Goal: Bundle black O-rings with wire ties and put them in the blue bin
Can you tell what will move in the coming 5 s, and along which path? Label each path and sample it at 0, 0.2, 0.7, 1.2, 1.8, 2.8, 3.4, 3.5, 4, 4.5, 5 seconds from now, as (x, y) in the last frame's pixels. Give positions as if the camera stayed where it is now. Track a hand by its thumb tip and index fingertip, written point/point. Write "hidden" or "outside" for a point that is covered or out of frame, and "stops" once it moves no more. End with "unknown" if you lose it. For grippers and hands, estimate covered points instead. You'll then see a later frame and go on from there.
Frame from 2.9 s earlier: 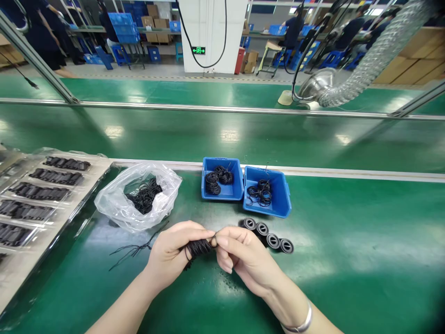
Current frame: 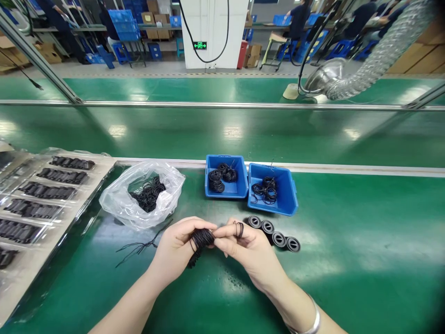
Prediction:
bunch of black O-rings: (202, 238) (203, 241) (193, 230) (202, 239) (201, 240) (202, 243) (198, 240) (193, 233) (196, 234) (197, 235) (200, 236)
stack of black O-rings: (238, 229) (238, 231) (235, 215) (240, 234) (242, 227) (236, 231) (238, 226) (242, 217) (248, 225) (247, 226) (247, 220)
left hand: (208, 236)/(217, 231) (210, 238)/(217, 232) (201, 225)/(205, 219) (209, 236)/(216, 231) (208, 235)/(217, 230) (204, 236)/(217, 230) (201, 235)/(209, 232) (198, 229)/(203, 226) (202, 230)/(205, 227) (204, 231)/(207, 229) (204, 232)/(210, 231)
right hand: (217, 241)/(215, 239) (216, 243)/(220, 252) (239, 215)/(234, 220) (215, 242)/(214, 242) (221, 234)/(226, 250) (221, 239)/(228, 249) (227, 231)/(234, 240) (232, 222)/(233, 226) (229, 227)/(230, 243) (227, 229)/(231, 249) (234, 222)/(229, 230)

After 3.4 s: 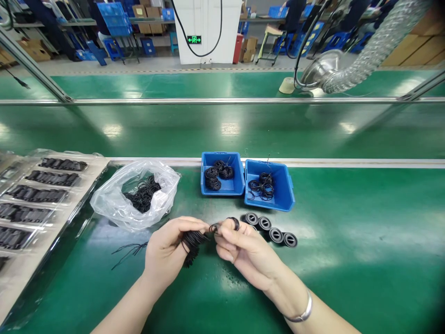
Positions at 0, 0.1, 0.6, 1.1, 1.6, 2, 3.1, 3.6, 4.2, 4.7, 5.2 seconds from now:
stack of black O-rings: (234, 224) (237, 215) (243, 222) (242, 224) (243, 217) (235, 231) (235, 216) (237, 215) (234, 226) (235, 229) (237, 212)
left hand: (196, 234)/(204, 231) (193, 228)/(198, 226) (197, 229)/(200, 226) (199, 231)/(202, 228) (199, 231)/(205, 230) (200, 236)/(212, 233) (202, 229)/(205, 226) (202, 231)/(206, 228) (205, 235)/(211, 231) (203, 234)/(210, 229) (203, 226)/(205, 223)
right hand: (223, 230)/(230, 238) (228, 220)/(229, 224) (224, 226)/(226, 241) (222, 227)/(226, 247) (229, 220)/(224, 228) (211, 241)/(210, 244) (229, 216)/(224, 219) (229, 216)/(226, 222) (216, 233)/(222, 245) (212, 238)/(210, 237) (232, 212)/(228, 217)

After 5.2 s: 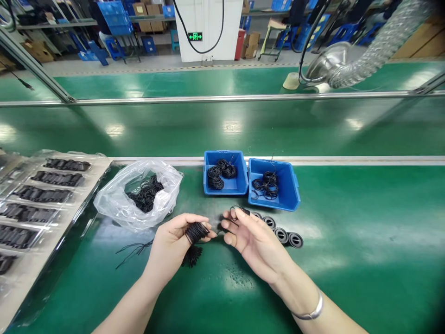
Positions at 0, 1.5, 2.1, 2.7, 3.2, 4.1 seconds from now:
bunch of black O-rings: (196, 232) (193, 229) (199, 238) (202, 240) (194, 231) (203, 241)
stack of black O-rings: (241, 212) (239, 214) (243, 214) (239, 228) (242, 214) (241, 228)
left hand: (206, 227)/(208, 223) (201, 224)/(204, 221) (205, 234)/(213, 228) (205, 236)/(215, 233) (203, 226)/(206, 223) (205, 235)/(219, 232)
right hand: (236, 212)/(232, 218) (236, 215)/(233, 219) (236, 216)/(235, 226) (216, 241)/(229, 255) (234, 217)/(231, 221) (217, 237)/(231, 255)

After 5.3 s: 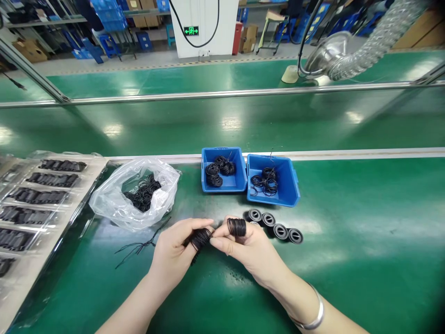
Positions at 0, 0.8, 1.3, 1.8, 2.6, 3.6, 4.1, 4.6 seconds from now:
bunch of black O-rings: (200, 238) (184, 230) (196, 234) (198, 239) (199, 236) (197, 235) (199, 240) (195, 234)
stack of black O-rings: (237, 227) (237, 213) (241, 216) (239, 224) (240, 226) (241, 220) (236, 222) (243, 210)
left hand: (202, 234)/(213, 225) (195, 222)/(203, 219) (203, 229)/(209, 224) (203, 234)/(215, 228) (202, 231)/(213, 226) (202, 229)/(212, 222) (205, 231)/(216, 223) (202, 228)/(211, 220)
right hand: (212, 241)/(212, 245) (231, 215)/(227, 221) (229, 214)/(223, 224) (214, 235)/(215, 243) (215, 235)/(213, 236) (220, 225)/(221, 237) (220, 228)/(224, 239) (236, 208)/(231, 220)

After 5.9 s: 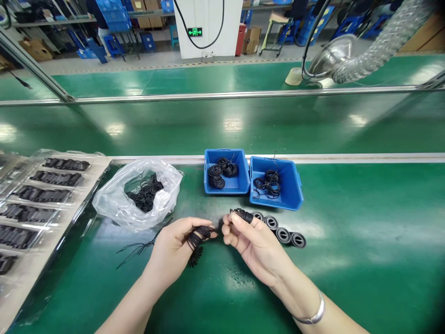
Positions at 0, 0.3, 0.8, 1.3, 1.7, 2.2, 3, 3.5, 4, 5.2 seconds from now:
stack of black O-rings: (243, 216) (242, 223) (239, 228) (240, 219) (245, 215) (237, 231) (245, 216) (238, 227) (236, 228) (238, 231)
left hand: (205, 231)/(213, 226) (205, 234)/(217, 229) (207, 235)/(219, 228) (204, 229)/(212, 223) (204, 231)/(210, 229) (204, 234)/(217, 228) (204, 231)/(210, 225) (207, 236)/(220, 228) (208, 237)/(221, 231) (207, 236)/(219, 228)
right hand: (232, 216)/(226, 223) (223, 226)/(224, 237) (216, 235)/(220, 247) (228, 219)/(227, 230) (235, 215)/(231, 222) (215, 242)/(217, 245) (232, 218)/(228, 228) (218, 234)/(220, 244) (218, 239)/(222, 250) (215, 239)/(217, 243)

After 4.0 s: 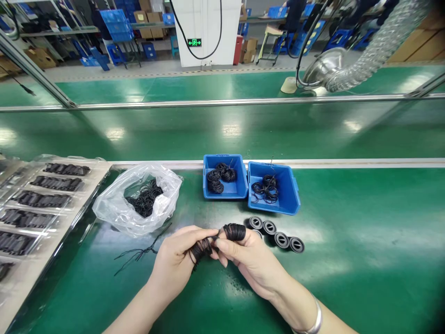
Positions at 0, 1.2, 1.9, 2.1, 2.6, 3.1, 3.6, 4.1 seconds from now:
bunch of black O-rings: (200, 249) (201, 246) (199, 249) (188, 242) (198, 250) (201, 256) (201, 250) (202, 250)
stack of black O-rings: (234, 232) (236, 236) (232, 231) (235, 225) (242, 221) (243, 224) (235, 233) (234, 232)
left hand: (207, 242)/(220, 235) (206, 241)/(218, 232) (205, 242)/(218, 234) (199, 232)/(207, 229) (207, 240)/(209, 233) (208, 246)/(215, 242) (203, 242)/(214, 235) (194, 242)/(217, 233)
right hand: (216, 244)/(221, 255) (214, 244)/(216, 248) (217, 237)/(218, 250) (223, 230)/(218, 236) (231, 223)/(225, 230) (225, 227)/(221, 227) (215, 243)/(213, 242) (216, 241)/(222, 250)

